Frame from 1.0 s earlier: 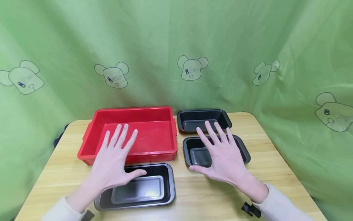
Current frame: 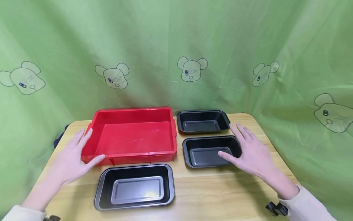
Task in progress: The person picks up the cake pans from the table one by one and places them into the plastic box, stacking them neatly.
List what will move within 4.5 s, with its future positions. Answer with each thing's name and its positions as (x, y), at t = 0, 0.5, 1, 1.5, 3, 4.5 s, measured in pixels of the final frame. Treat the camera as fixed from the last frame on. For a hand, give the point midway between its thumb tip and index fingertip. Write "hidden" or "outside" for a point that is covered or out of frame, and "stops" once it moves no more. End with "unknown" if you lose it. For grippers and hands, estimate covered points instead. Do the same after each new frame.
left hand: (108, 141) (96, 142) (92, 144) (93, 147) stops
right hand: (232, 138) (242, 134) (244, 133) (242, 133) (237, 139) (243, 142)

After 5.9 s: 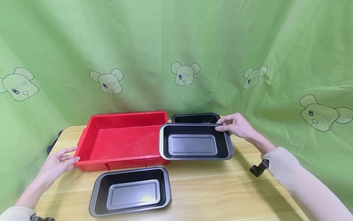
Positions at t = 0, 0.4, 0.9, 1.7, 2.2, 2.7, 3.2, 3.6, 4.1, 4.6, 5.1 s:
dark rectangular metal cake pan: (196, 142) (186, 139) (173, 136) (147, 131) (136, 134) (129, 140) (125, 143) (123, 145) (121, 146) stops
right hand: (224, 127) (215, 123) (202, 120) (178, 115) (166, 119) (160, 123) (155, 126) (153, 128) (152, 130) (152, 133) (153, 130)

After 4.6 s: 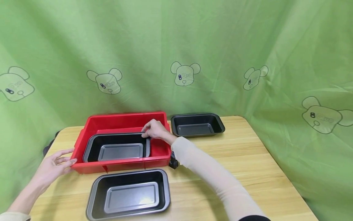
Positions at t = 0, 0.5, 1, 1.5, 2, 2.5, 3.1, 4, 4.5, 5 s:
right hand: (151, 134) (152, 131) (158, 128) (166, 136) (174, 147) (176, 159) (171, 170) (164, 172) (165, 174) (167, 175)

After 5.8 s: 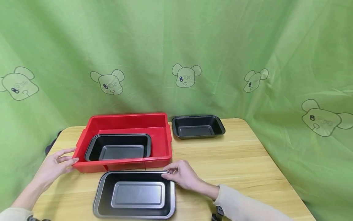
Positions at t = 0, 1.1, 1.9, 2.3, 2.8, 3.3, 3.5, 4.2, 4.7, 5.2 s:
dark rectangular metal cake pan: (136, 195) (134, 181) (132, 162) (131, 152) (130, 145) (128, 137) (127, 135) (123, 139) (121, 143) (118, 144)
right hand: (171, 173) (172, 154) (169, 136) (168, 130) (166, 123) (164, 120) (162, 120) (158, 124) (154, 126) (151, 127)

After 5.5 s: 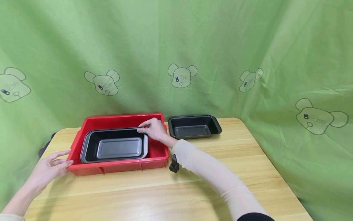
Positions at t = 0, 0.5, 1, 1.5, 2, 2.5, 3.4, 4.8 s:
right hand: (147, 128) (147, 130) (148, 132) (149, 134) (153, 132) (161, 129) (194, 120) (218, 115)

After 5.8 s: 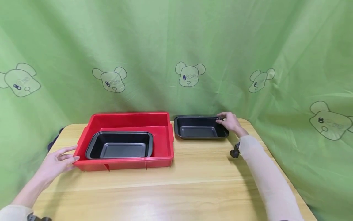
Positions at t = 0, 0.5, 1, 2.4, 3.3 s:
dark rectangular metal cake pan: (201, 128) (201, 130) (200, 130) (202, 131) (208, 132)
right hand: (225, 118) (226, 121) (226, 122) (231, 123) (239, 124)

